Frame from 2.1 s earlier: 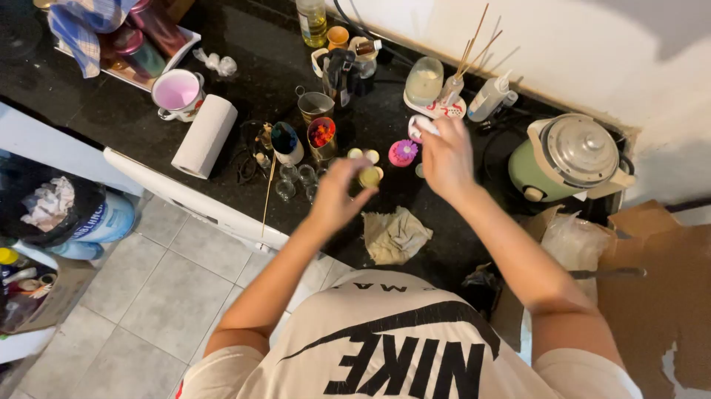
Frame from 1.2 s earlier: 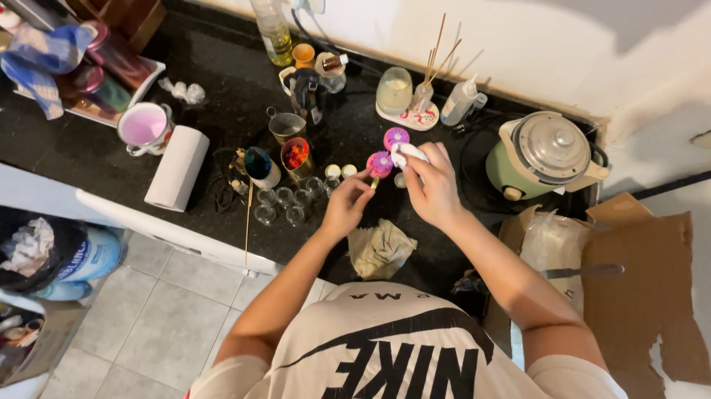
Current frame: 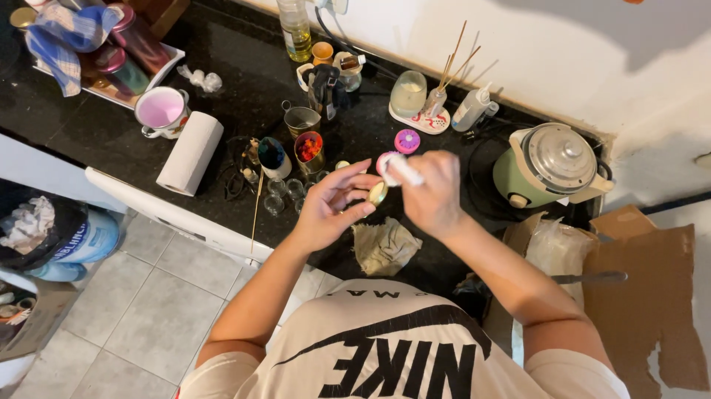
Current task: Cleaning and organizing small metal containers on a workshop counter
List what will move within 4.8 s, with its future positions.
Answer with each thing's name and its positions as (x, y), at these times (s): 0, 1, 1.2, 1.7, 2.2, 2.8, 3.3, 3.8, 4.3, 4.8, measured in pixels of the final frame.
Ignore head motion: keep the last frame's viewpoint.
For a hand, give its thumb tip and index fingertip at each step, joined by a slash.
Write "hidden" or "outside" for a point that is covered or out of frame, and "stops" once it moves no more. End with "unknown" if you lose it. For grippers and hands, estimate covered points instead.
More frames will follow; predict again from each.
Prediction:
crumpled white paper towel: (400, 168) (384, 192) (383, 193) (421, 169) (433, 172) (410, 150) (378, 180) (398, 188) (405, 203) (399, 185)
small gold metal lid: (378, 193) (368, 192) (355, 206) (335, 228) stops
small gold metal lid: (360, 167) (360, 167) (360, 167) (360, 167) (363, 166) (390, 154) (387, 167) (384, 185) (386, 203) (384, 190)
left hand: (377, 209)/(370, 163) (378, 209)/(368, 178) (375, 205)/(381, 197) (344, 233)/(332, 220) (367, 186)/(363, 170) (383, 160)/(393, 144) (365, 179)/(376, 163) (393, 199)/(389, 150) (391, 228)/(387, 187) (392, 206)/(387, 179)
right hand: (400, 170)/(402, 171) (379, 198)/(375, 194) (383, 202)/(380, 204) (415, 160)/(413, 156) (429, 159)/(422, 152) (405, 161)/(403, 155) (367, 195)/(368, 181) (399, 197)/(390, 189) (402, 214)/(390, 202) (398, 195)/(384, 195)

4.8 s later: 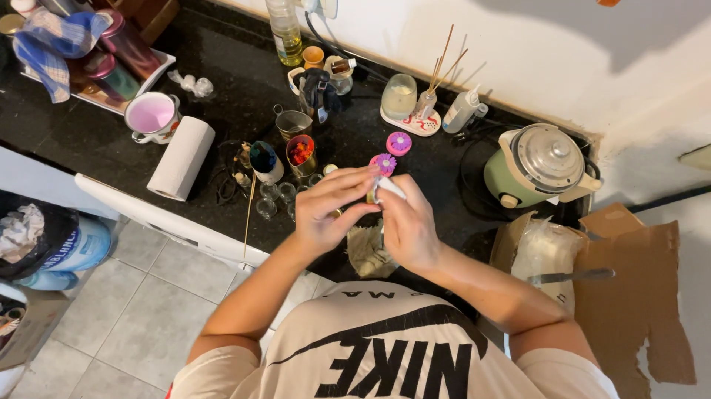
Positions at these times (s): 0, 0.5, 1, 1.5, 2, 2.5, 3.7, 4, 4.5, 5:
crumpled white paper towel: (389, 187) (418, 230) (416, 199) (408, 181) (342, 151) (345, 164) (366, 211) (385, 226) (364, 208) (413, 166)
small gold metal lid: (372, 193) (349, 194) (329, 195) (310, 229) (303, 227) hidden hidden hidden hidden hidden
small gold metal lid: (330, 170) (330, 170) (330, 170) (330, 170) (330, 170) (336, 189) (350, 212) (349, 216) (347, 221) hidden
left hand: (381, 208)/(376, 182) (380, 237)/(389, 239) (320, 208)/(331, 170) (321, 241)/(308, 227) (319, 240)/(301, 227) (320, 190)/(332, 180) (357, 222)/(357, 209) (356, 227)/(352, 199) (357, 235)/(334, 172) (348, 232)/(349, 218)
right hand: (388, 198)/(374, 198) (393, 221)/(386, 226) (414, 189)/(398, 184) (403, 170)/(400, 168) (336, 164)/(342, 155) (344, 179)/(343, 169) (358, 210)/(371, 225) (365, 209)/(364, 212) (364, 217)/(363, 213) (411, 172)/(413, 175)

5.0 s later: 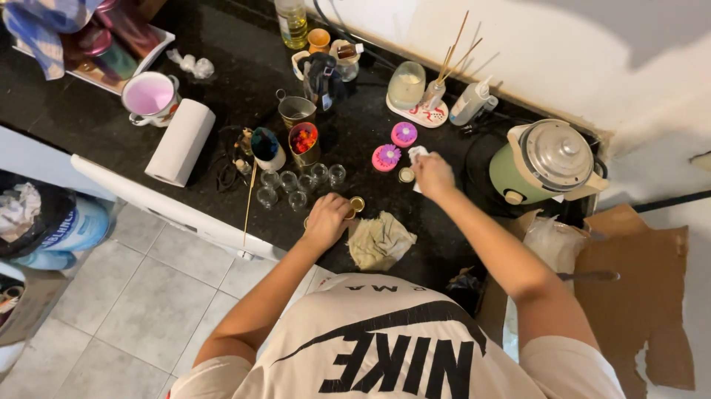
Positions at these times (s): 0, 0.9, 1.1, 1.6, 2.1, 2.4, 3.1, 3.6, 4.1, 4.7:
crumpled white paper towel: (418, 158) (394, 159) (369, 180) (373, 192) (377, 216) (372, 204) (370, 207) (380, 198) (375, 217) (376, 190)
small gold metal lid: (407, 175) (384, 175) (364, 197) (364, 211) (364, 207) (358, 202) (359, 206) (370, 196) (363, 205) (361, 194)
left hand: (349, 223)/(350, 209) (355, 202)/(356, 191) (354, 199)/(367, 190) (348, 210)/(371, 193) (354, 217)/(368, 201) (359, 222)/(355, 190) (365, 224)/(357, 186) (377, 229)/(366, 175) (356, 204)/(375, 198) (366, 209)/(358, 176)
right hand: (415, 164)/(417, 167) (381, 188)/(391, 156) (360, 211)/(363, 173) (359, 222)/(369, 192) (373, 219)/(376, 214) (375, 210)/(369, 211) (367, 215)/(364, 217) (361, 207)/(371, 213) (372, 221)/(378, 220) (371, 201)/(373, 211)

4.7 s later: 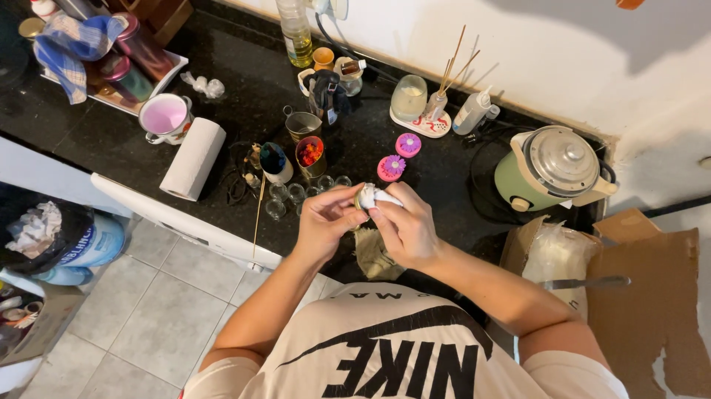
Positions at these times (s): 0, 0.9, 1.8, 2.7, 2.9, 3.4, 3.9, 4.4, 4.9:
crumpled white paper towel: (379, 197) (415, 194) (358, 197) (385, 207) (375, 209) stops
small gold metal lid: (363, 199) (338, 193) (353, 199) (333, 232) (341, 220) (344, 218) (346, 216) (324, 182) (332, 192)
small glass jar: (304, 210) (304, 210) (304, 210) (304, 210) (304, 210) (304, 210) (305, 205) (325, 199) (335, 206)
left hand: (371, 217)/(362, 185) (341, 212)/(336, 170) (359, 217)/(353, 184) (341, 240)/(338, 222) (339, 229)/(336, 206) (329, 221)/(338, 218) (318, 211)/(298, 200) (322, 200)/(339, 197) (337, 206)/(344, 204)
right hand: (374, 208)/(377, 217) (409, 163)/(409, 174) (366, 206)/(375, 208) (389, 224)/(393, 216) (355, 228)/(349, 208) (323, 218)/(318, 194) (338, 226)/(337, 211) (339, 178)/(307, 175) (338, 197)/(316, 184)

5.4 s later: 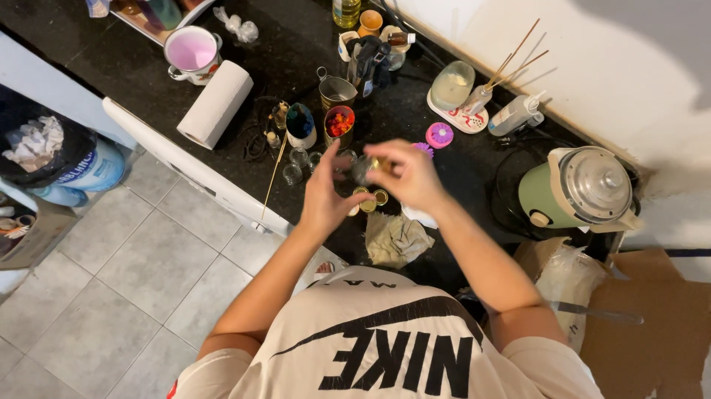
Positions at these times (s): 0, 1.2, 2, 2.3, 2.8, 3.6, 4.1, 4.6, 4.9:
small gold metal lid: (368, 204) (368, 204) (368, 204) (368, 204) (368, 204) (372, 200) (367, 181) (374, 190) (380, 189)
small gold metal lid: (377, 166) (389, 137) stops
small gold metal lid: (380, 197) (375, 190) (368, 194) (365, 197) (378, 174) (379, 153) stops
small glass jar: (364, 171) (386, 142) stops
small glass jar: hidden (345, 185) (353, 194) (354, 199) (374, 179) (376, 158) stops
small glass jar: (333, 169) (333, 169) (333, 169) (333, 169) (333, 169) (332, 171) (352, 186) (361, 193) (369, 196)
left hand: (376, 196)/(337, 140) (355, 201)/(337, 176) (346, 188)/(351, 192) (352, 192)/(354, 198) (341, 192)/(328, 181) (341, 187)/(327, 162) (368, 201)/(361, 171) (365, 195)/(369, 185) (372, 203)/(371, 188)
right hand: (365, 175)/(365, 148) (367, 202)/(366, 178) (368, 202)/(361, 177) (366, 204)/(358, 183) (377, 182)/(372, 167) (368, 204)/(369, 187) (368, 190)/(359, 169) (379, 198)/(365, 175) (379, 201)/(368, 180)

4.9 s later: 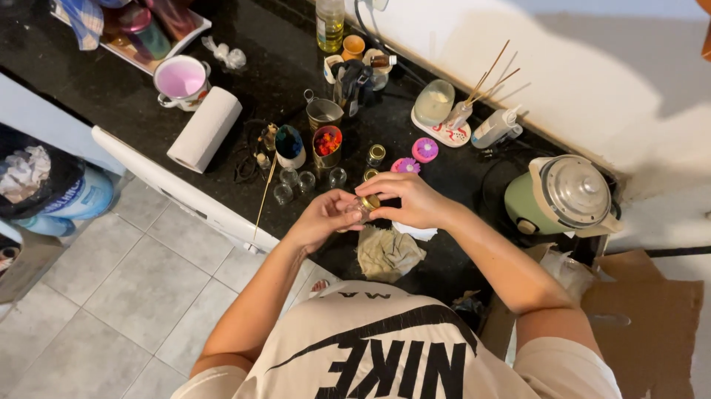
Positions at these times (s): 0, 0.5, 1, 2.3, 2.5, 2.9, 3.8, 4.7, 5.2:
small gold metal lid: (351, 210) (351, 210) (355, 209) (352, 195) (356, 191) (363, 183) stops
small gold metal lid: (342, 224) (342, 224) (342, 224) (342, 224) (342, 224) (342, 222) (354, 204) (350, 196) (348, 193)
small gold metal lid: (370, 202) (375, 195) (379, 191) stops
small glass jar: (360, 209) hidden hidden hidden hidden (375, 198) stops
small glass jar: (337, 177) (337, 177) (341, 178) (349, 199) (353, 196) (360, 189) stops
small glass jar: (307, 181) (307, 181) (307, 181) (307, 181) (307, 181) (307, 180) (341, 206) (344, 201) (346, 198)
small glass jar: (282, 194) (282, 194) (282, 194) (282, 194) (282, 194) (282, 194) (282, 194) (280, 196) (302, 209)
left hand: (363, 216)/(362, 202) (334, 204)/(323, 189) (346, 189)/(334, 169) (347, 207)/(323, 172) (306, 193)/(298, 177) (311, 194)/(302, 172) (351, 221)/(347, 200) (293, 209)/(271, 189) (311, 216)/(301, 198)
right hand: (369, 214)/(358, 193) (364, 204)/(356, 193) (352, 213)/(350, 204) (355, 204)/(348, 189) (356, 193)/(352, 186) (343, 236)/(341, 215) (354, 211)/(346, 195) (345, 199)/(341, 189) (335, 229)/(333, 211)

